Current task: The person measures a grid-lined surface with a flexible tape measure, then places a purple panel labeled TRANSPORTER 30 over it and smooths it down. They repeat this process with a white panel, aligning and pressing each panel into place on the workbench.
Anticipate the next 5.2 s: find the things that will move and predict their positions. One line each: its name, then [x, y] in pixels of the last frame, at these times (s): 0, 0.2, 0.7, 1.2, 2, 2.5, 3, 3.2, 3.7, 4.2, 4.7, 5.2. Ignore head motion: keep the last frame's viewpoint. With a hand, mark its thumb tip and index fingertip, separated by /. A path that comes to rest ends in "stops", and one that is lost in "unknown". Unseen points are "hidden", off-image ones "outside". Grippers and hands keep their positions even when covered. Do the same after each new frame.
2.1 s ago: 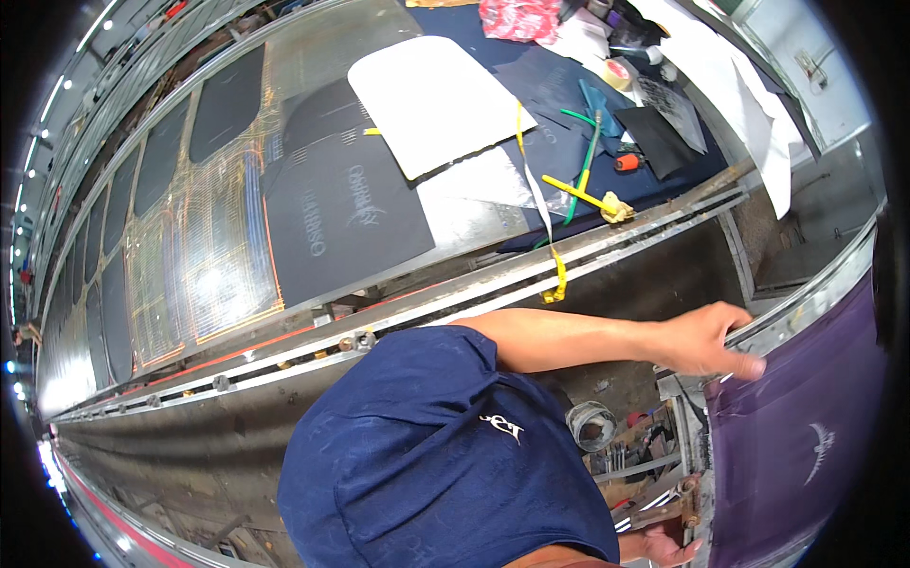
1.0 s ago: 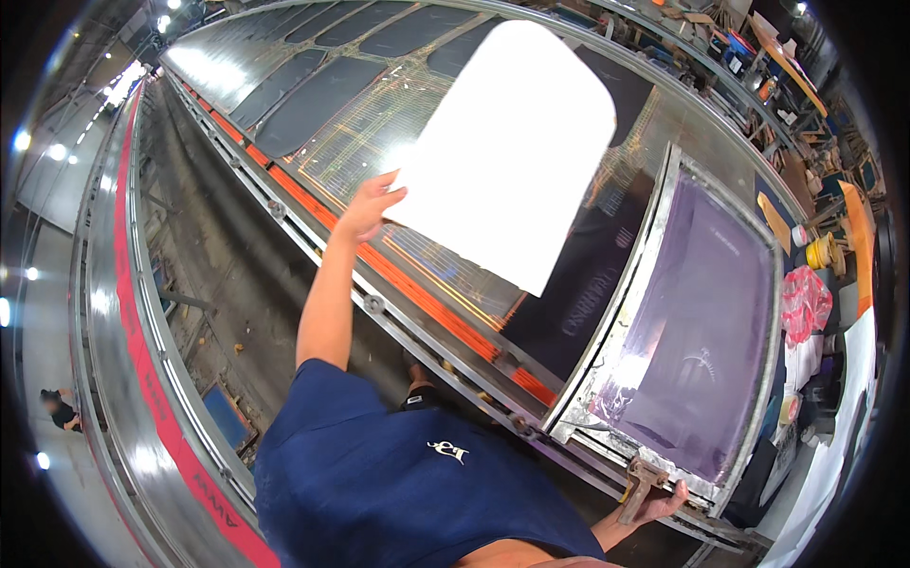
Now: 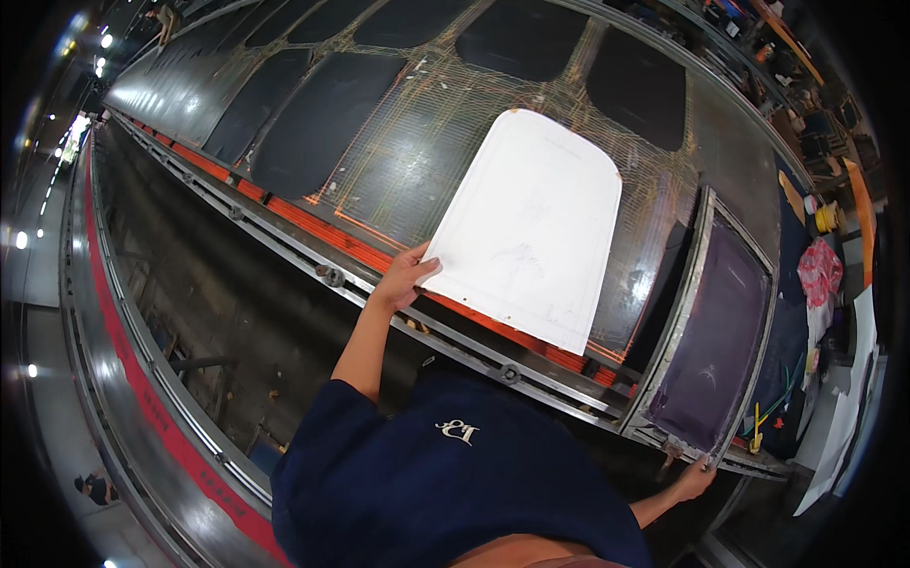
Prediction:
white panel with rounded top: [532, 230] [516, 207] [432, 172] [442, 163] [447, 166] [450, 171] [451, 177] [452, 176] [451, 172] [449, 175] [450, 172] [436, 148]
left hand: [440, 262]/[448, 244] [421, 238]/[431, 221] [351, 214]/[353, 214] [356, 213]/[353, 216] [351, 215]/[349, 218] [345, 215]/[337, 218] [342, 217]/[335, 221] [342, 217]/[334, 221] [339, 210]/[332, 213] [340, 202]/[336, 206] [343, 204]/[338, 208] [360, 205]/[356, 208]
right hand: [707, 445]/[703, 457] [681, 361]/[680, 352] [485, 263]/[489, 264] [490, 265]/[495, 267] [485, 264]/[488, 269] [482, 265]/[483, 276] [482, 268]/[483, 280] [481, 266]/[482, 279] [479, 257]/[477, 269] [477, 249]/[475, 263] [480, 251]/[478, 265] [505, 265]/[504, 276]

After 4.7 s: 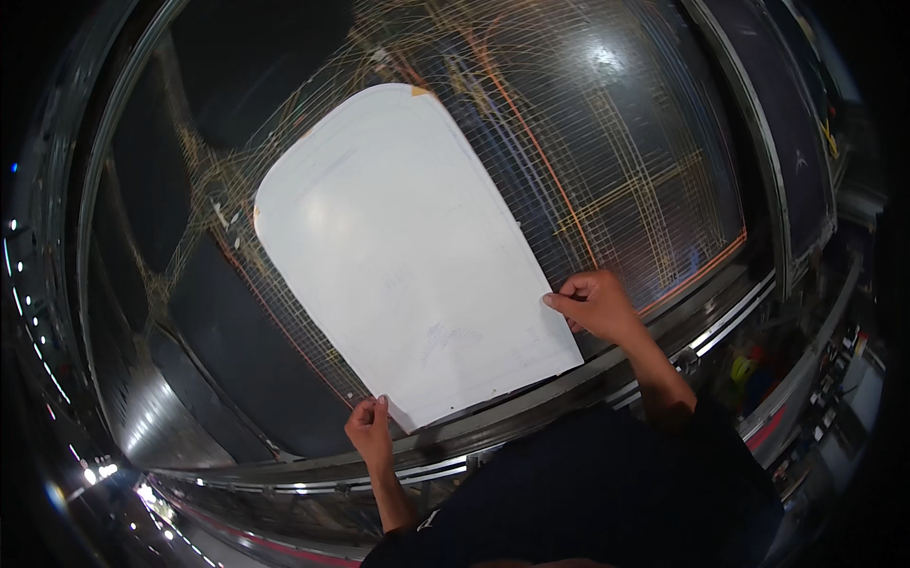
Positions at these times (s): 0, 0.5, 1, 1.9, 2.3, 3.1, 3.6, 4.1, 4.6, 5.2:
white panel with rounded top: [407, 253] [420, 246] [426, 244] [428, 242] [430, 250] [412, 256] [411, 263] [420, 261] [410, 266] [419, 263]
left hand: [382, 397]/[384, 402] [398, 387]/[396, 388] [396, 385]/[399, 391] [400, 392]/[400, 398] [402, 398]/[401, 405] [384, 389]/[386, 400] [377, 397]/[373, 390] [406, 404]/[396, 399] [410, 404]/[399, 400] [429, 351]/[403, 327]
right hand: [550, 297]/[561, 307] [581, 274]/[592, 285] [589, 269]/[599, 281] [583, 291]/[593, 296] [577, 300]/[588, 307] [564, 310]/[569, 308] [564, 321]/[572, 311] [571, 303]/[579, 291] [495, 335]/[475, 308] [484, 340]/[462, 305]

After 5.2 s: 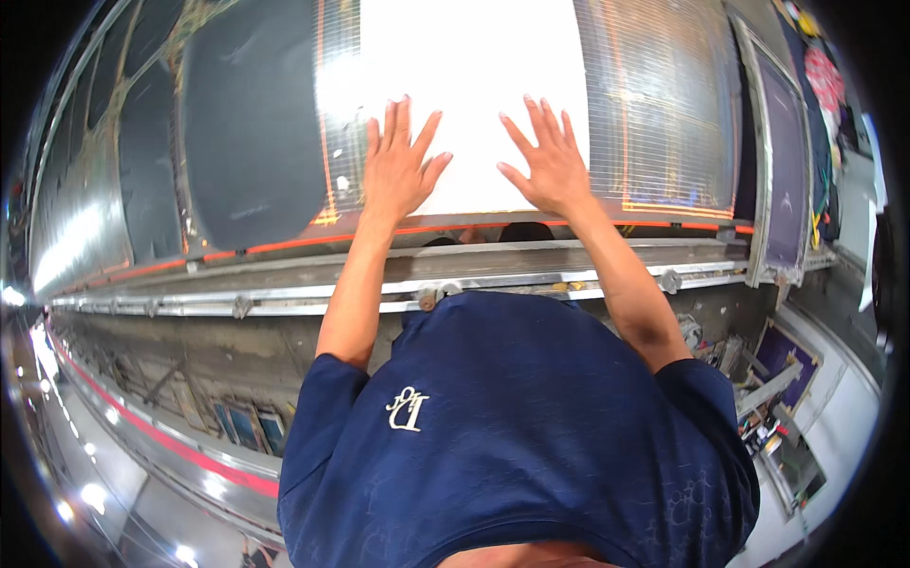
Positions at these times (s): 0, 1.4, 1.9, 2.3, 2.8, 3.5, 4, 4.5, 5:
left hand: [443, 151]/[435, 112] [505, 127]/[491, 91] [510, 133]/[497, 100] [504, 148]/[490, 111] [392, 222]/[378, 223] [390, 219]/[385, 223] [489, 134]/[475, 93] unknown
right hand: [500, 164]/[502, 117] [514, 90]/[511, 53] stops

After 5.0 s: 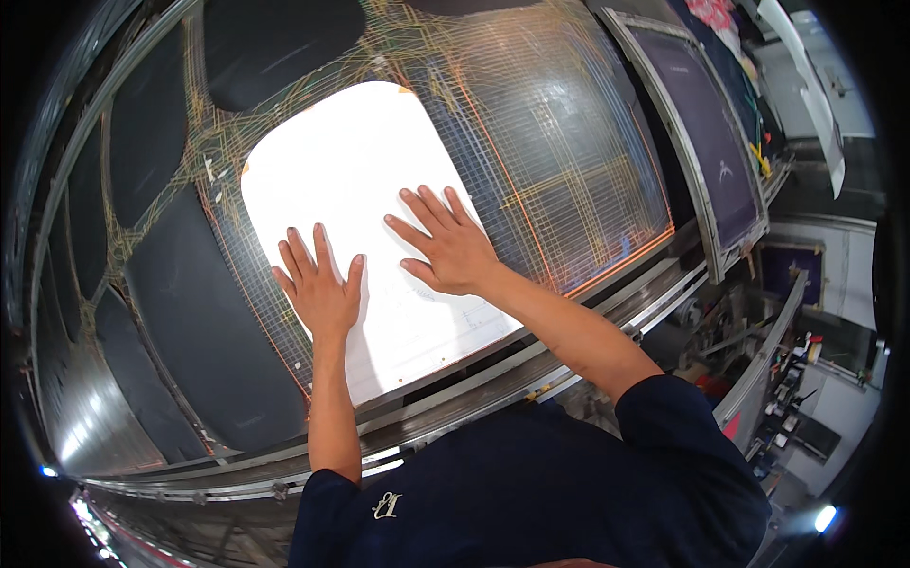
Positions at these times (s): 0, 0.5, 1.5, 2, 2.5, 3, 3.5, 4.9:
purple printing screen in metal frame: [697, 131] [697, 131] [697, 131] [679, 126] [565, 119] [379, 226] [371, 217] [364, 212]
left hand: [358, 257]/[317, 226] [365, 163]/[340, 127] [444, 232]/[433, 216] [692, 199]/[657, 187] [517, 255]/[482, 240] [345, 372]/[308, 364] [360, 394]/[317, 385] [364, 409]/[333, 412]
right hand: [406, 262]/[394, 217] [387, 222]/[395, 211] [733, 212]/[736, 197] [739, 168]/[745, 165] [680, 167]/[678, 149] [525, 253]/[545, 213] [532, 281]/[552, 232] [548, 302]/[566, 245]

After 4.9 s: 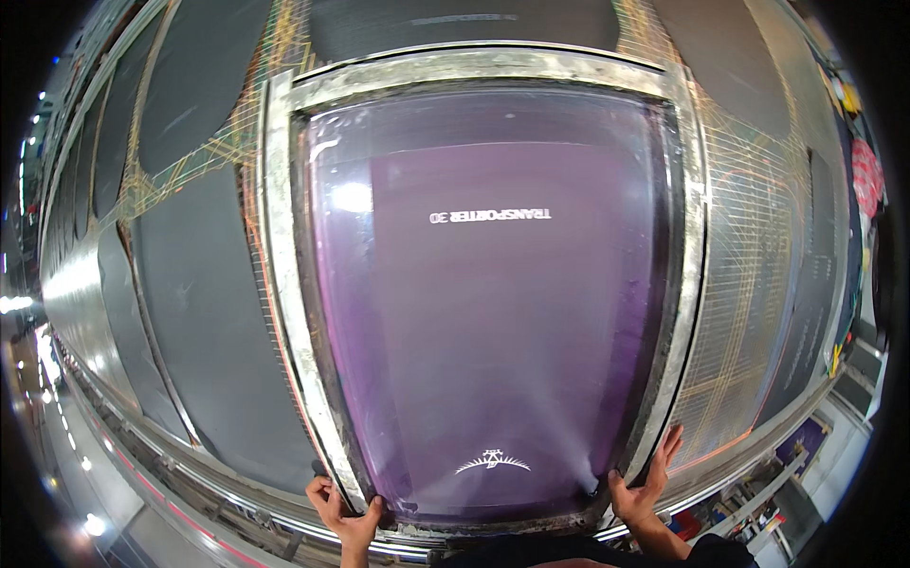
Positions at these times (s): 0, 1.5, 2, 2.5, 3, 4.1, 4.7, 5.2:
yellow stick-shaped hand tool: [835, 362] [835, 362] [835, 362] [835, 362] [829, 324] hidden hidden outside
left hand: [383, 499]/[346, 483] [577, 311]/[562, 237] [538, 293]/[528, 223] [478, 429]/[471, 392] [525, 503]/[503, 489] unknown
right hand: [614, 474]/[662, 427] [610, 473]/[663, 434] [593, 460]/[635, 416] [754, 423]/[761, 404] [823, 332]/[829, 322] unknown

